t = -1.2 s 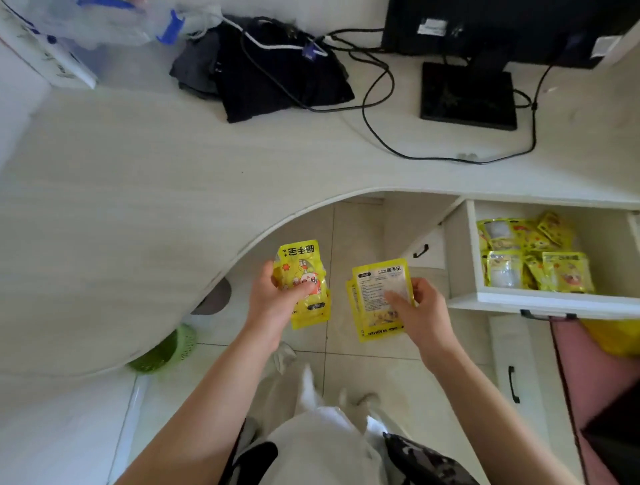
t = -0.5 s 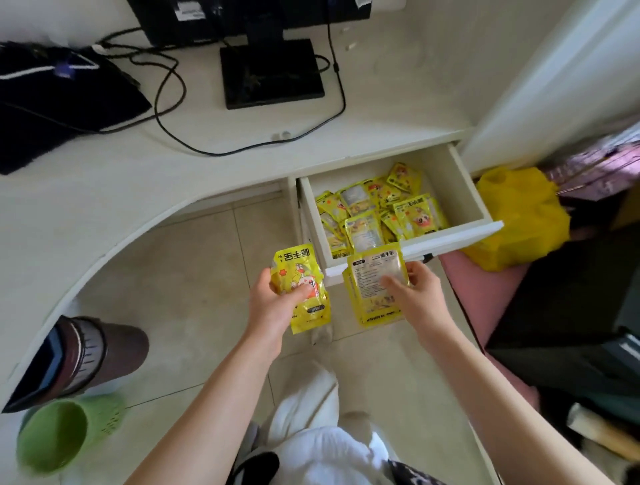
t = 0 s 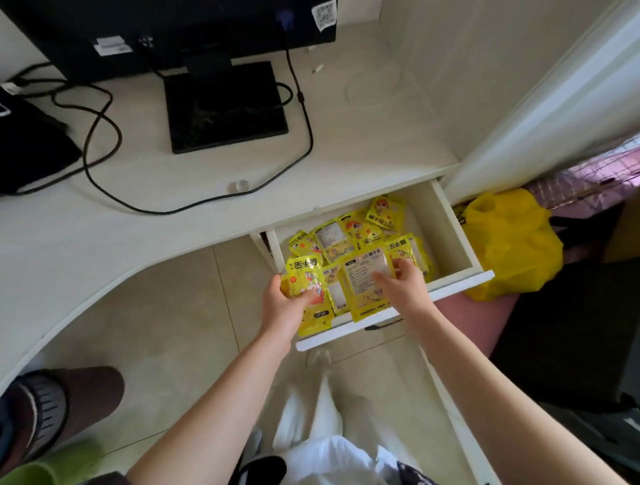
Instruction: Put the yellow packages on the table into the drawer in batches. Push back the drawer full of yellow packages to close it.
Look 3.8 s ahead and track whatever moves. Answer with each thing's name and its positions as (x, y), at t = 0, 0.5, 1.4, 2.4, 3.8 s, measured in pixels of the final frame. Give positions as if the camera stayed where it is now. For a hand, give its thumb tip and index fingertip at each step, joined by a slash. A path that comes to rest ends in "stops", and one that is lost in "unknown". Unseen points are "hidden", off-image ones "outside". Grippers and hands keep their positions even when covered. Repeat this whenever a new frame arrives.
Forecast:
bunch of yellow snack packets with cartoon front: (309, 294) (331, 281) (339, 285) (339, 285) hidden
bunch of yellow snack packets with white label: (366, 281) (357, 268) (372, 273) (372, 273) hidden
white drawer with black handle: (372, 260) (372, 260) (372, 260) (373, 257) (359, 209)
left hand: (316, 290)/(296, 278) (334, 274)/(308, 267) (328, 311)/(321, 297) (343, 311)/(343, 316) (317, 241)/(300, 234)
right hand: (374, 272)/(379, 268) (365, 269)/(368, 260) (418, 271)/(411, 270) (462, 266)/(461, 267) (427, 195)/(421, 194)

